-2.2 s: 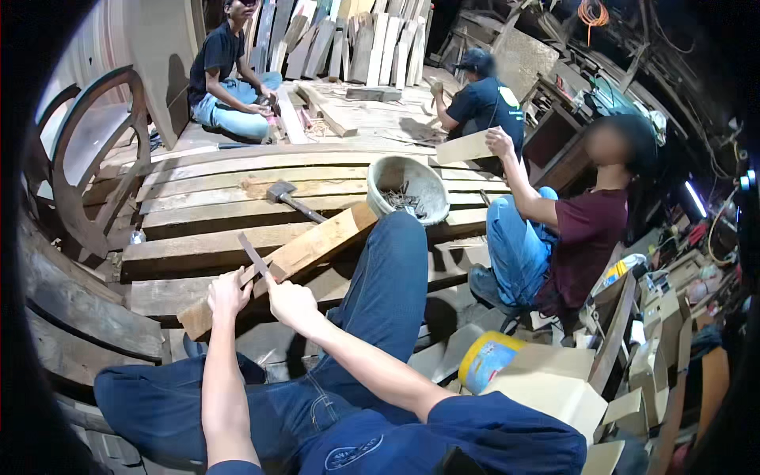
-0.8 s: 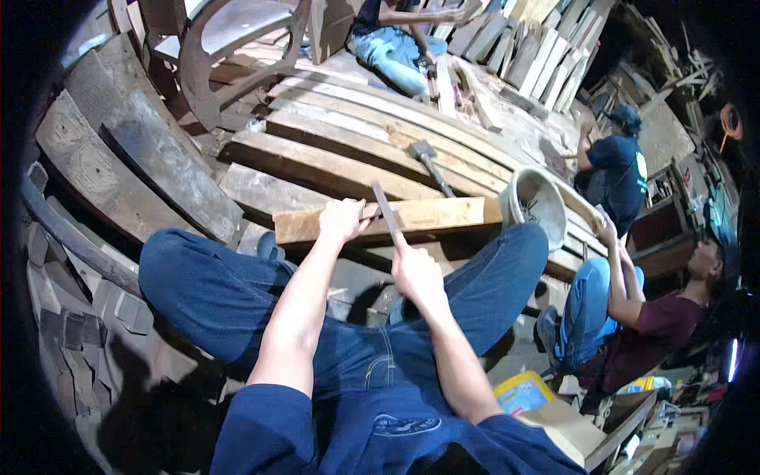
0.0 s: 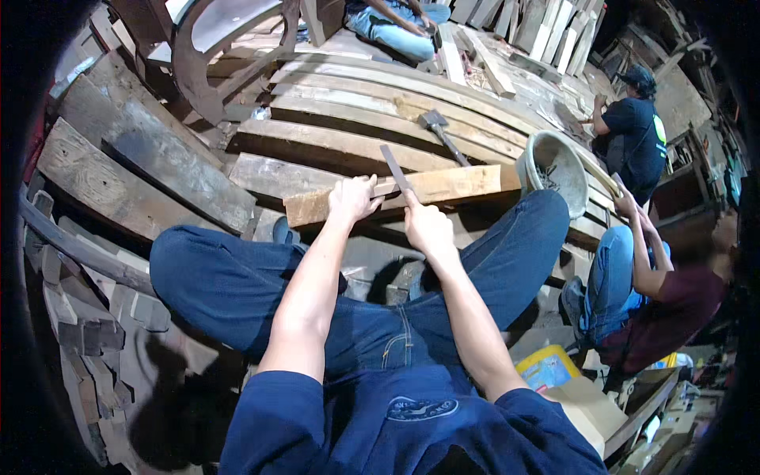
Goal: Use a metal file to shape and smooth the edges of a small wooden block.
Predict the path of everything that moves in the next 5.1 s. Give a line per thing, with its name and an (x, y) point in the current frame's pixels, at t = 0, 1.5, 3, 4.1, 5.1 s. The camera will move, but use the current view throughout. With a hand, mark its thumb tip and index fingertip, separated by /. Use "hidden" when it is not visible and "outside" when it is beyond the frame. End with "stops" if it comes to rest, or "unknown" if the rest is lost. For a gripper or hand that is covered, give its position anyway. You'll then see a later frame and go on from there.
metal file with red and black handle: (400, 179) (406, 194) (381, 189) (431, 115) (444, 175)
left hand: (379, 199)/(375, 178) (375, 197)/(365, 182) (373, 193)/(367, 187) (373, 199)/(361, 192) (382, 187)/(361, 184)
right hand: (411, 211)/(410, 192) (416, 227)/(416, 214) (388, 218)/(389, 201) (438, 130)/(440, 129) (454, 181)/(466, 182)

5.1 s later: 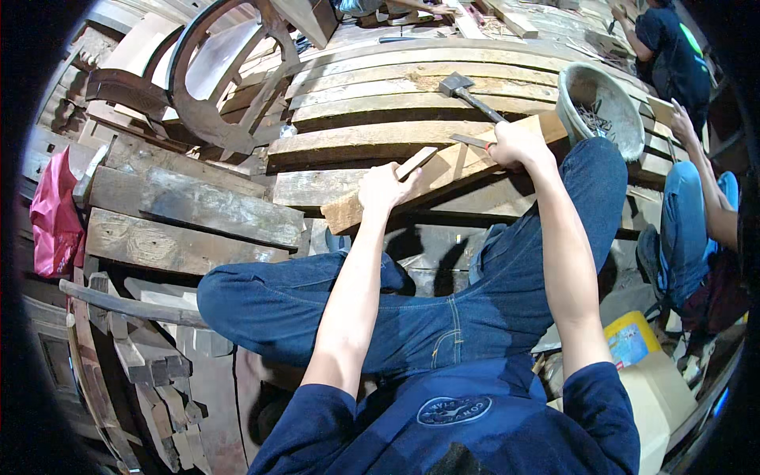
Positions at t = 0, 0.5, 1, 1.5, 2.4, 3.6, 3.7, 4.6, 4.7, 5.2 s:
metal file with red and black handle: (477, 144) (482, 145) (479, 143) (479, 144) (479, 146) (470, 138) (483, 144) (437, 177) (439, 179) (428, 170)
right hand: (489, 148)/(504, 145) (491, 142)/(505, 139) (493, 150)/(503, 148) (495, 151)/(505, 149) (495, 158)/(502, 158) (491, 141)/(507, 146) (508, 155)/(514, 152) (465, 214)/(463, 192) (462, 216)/(462, 196) (451, 193)/(452, 183)

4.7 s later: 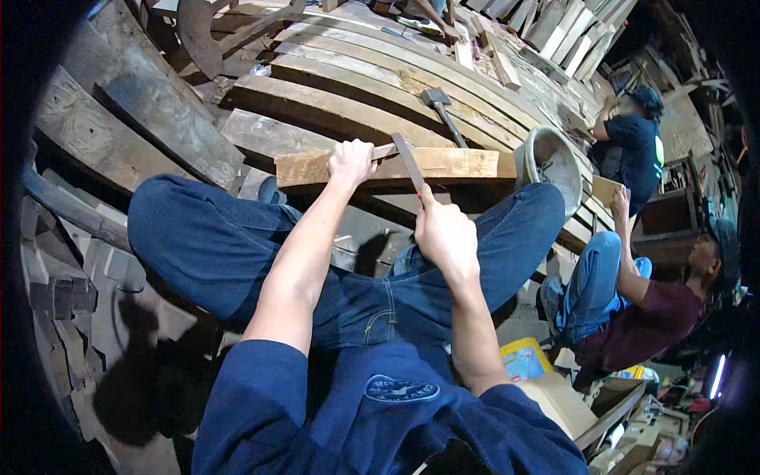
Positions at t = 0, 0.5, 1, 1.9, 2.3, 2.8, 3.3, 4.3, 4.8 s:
metal file with red and black handle: (412, 169) (403, 158) (393, 143) (395, 145) (394, 150) (493, 98) (440, 158) (484, 116) (419, 153)
small wooden block: (381, 152) (384, 154) (385, 150) (387, 150) (377, 151) (393, 144) (383, 147) (347, 90) (394, 76)
left hand: (372, 162)/(365, 157) (377, 168)/(369, 159) (377, 161)/(368, 157) (380, 161)/(370, 155) (375, 151)/(364, 145) (388, 155)/(374, 151) (383, 158)/(367, 155) (357, 77)/(347, 90) (410, 83)/(390, 75)
right hand: (422, 208)/(426, 191) (416, 185)/(418, 177) (398, 174)/(402, 159) (406, 182)/(411, 162) (405, 183)/(408, 167) (501, 125)/(500, 138) (449, 175)/(461, 180) (464, 141)/(463, 147) (426, 179)/(426, 179)

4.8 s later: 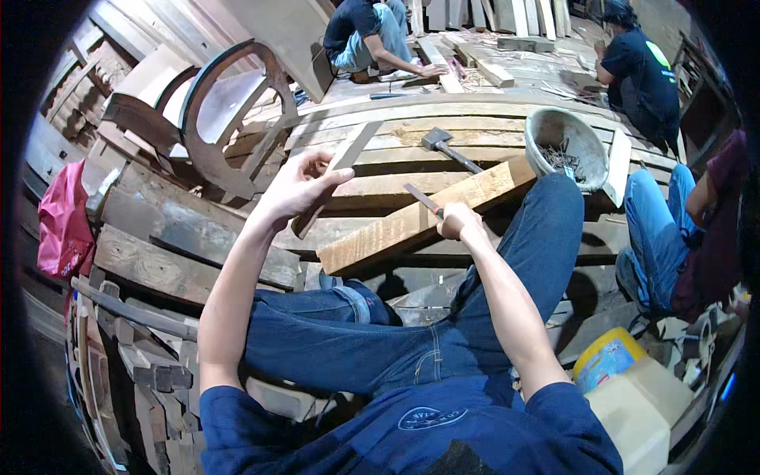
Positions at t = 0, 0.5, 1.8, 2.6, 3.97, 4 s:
metal file with red and black handle: (429, 203) (425, 205) (425, 204) (434, 238) (425, 214) (426, 214)
small wooden block: (341, 170) (348, 165) (352, 162) (379, 198) (380, 212) (381, 212)
left hand: (351, 171)/(342, 168) (361, 190)/(339, 161) (359, 195)/(340, 161) (384, 230)/(370, 192) (367, 239)/(366, 200) (368, 238)/(365, 201)
right hand: (444, 224)/(446, 222) (445, 229)/(443, 226) (450, 252)/(445, 247) (416, 207)/(409, 194) (408, 226)/(398, 189) (408, 226)/(398, 189)

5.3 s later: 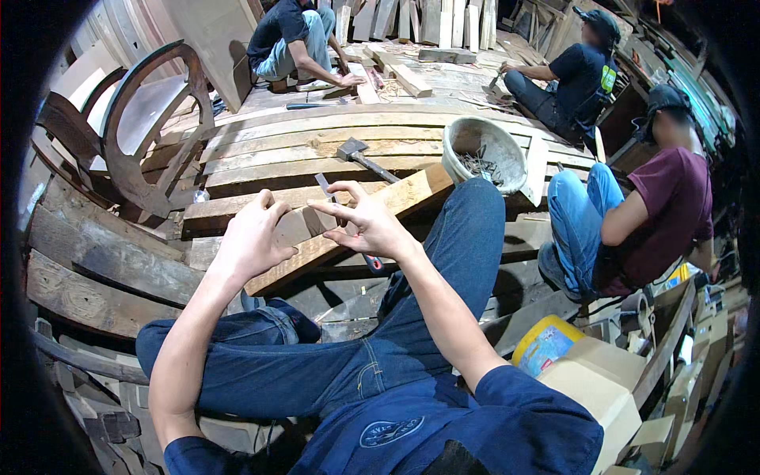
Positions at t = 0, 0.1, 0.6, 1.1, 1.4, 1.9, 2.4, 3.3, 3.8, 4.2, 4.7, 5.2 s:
metal file with red and black handle: (344, 220) (343, 219) (342, 220) (346, 219) (344, 219) (341, 219) (346, 213) (331, 232) (326, 233) (326, 239) (322, 235) (320, 230)
left hand: (290, 252)/(286, 210) (290, 253)/(285, 211) (290, 252)/(286, 211) (294, 252)/(290, 215) (297, 252)/(292, 214) (299, 237)/(291, 221) (304, 231)/(297, 221) (313, 239)/(300, 226) (312, 237)/(299, 226) (312, 241)/(300, 230) (309, 240)/(297, 231) (315, 241)/(301, 229)
right hand: (329, 238)/(312, 206) (330, 239)/(311, 210) (331, 237)/(313, 207) (329, 230)/(330, 200) (331, 227)/(335, 211) (336, 221)/(345, 192) (364, 259)/(375, 255) (351, 262)/(365, 262) (348, 264)/(359, 263) (349, 270)/(361, 269) (343, 266)/(355, 263) (339, 259)/(351, 257)

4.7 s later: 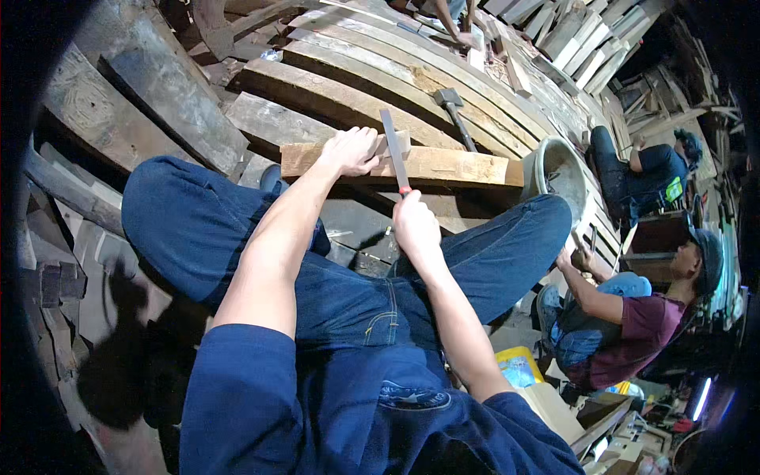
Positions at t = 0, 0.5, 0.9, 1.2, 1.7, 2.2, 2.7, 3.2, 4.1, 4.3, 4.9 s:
metal file with red and black handle: (397, 159) (397, 153) (398, 170) (394, 156) (394, 167) (376, 163) (399, 166) (408, 174) (399, 168) (401, 146) (399, 145)
small wooden block: (385, 146) (387, 147) (380, 146) (381, 149) (377, 147) (363, 141) (378, 144) (390, 148) (381, 151) (393, 151) (391, 150)
left hand: (375, 156)/(368, 140) (381, 160)/(372, 141) (375, 158)/(365, 141) (375, 159)/(365, 142) (369, 159)/(361, 144) (351, 154)/(347, 138) (367, 153)/(361, 138) (382, 160)/(375, 141) (374, 161)/(364, 143) (385, 161)/(376, 145) (384, 162)/(373, 145)
right hand: (400, 200)/(411, 204) (399, 191)/(410, 195) (402, 207)/(412, 214) (401, 190)/(407, 197) (398, 205)/(409, 209) (379, 199)/(386, 197) (400, 204)/(404, 205) (417, 217)/(421, 217) (404, 210)/(414, 215) (404, 181)/(410, 188) (405, 178)/(412, 184)

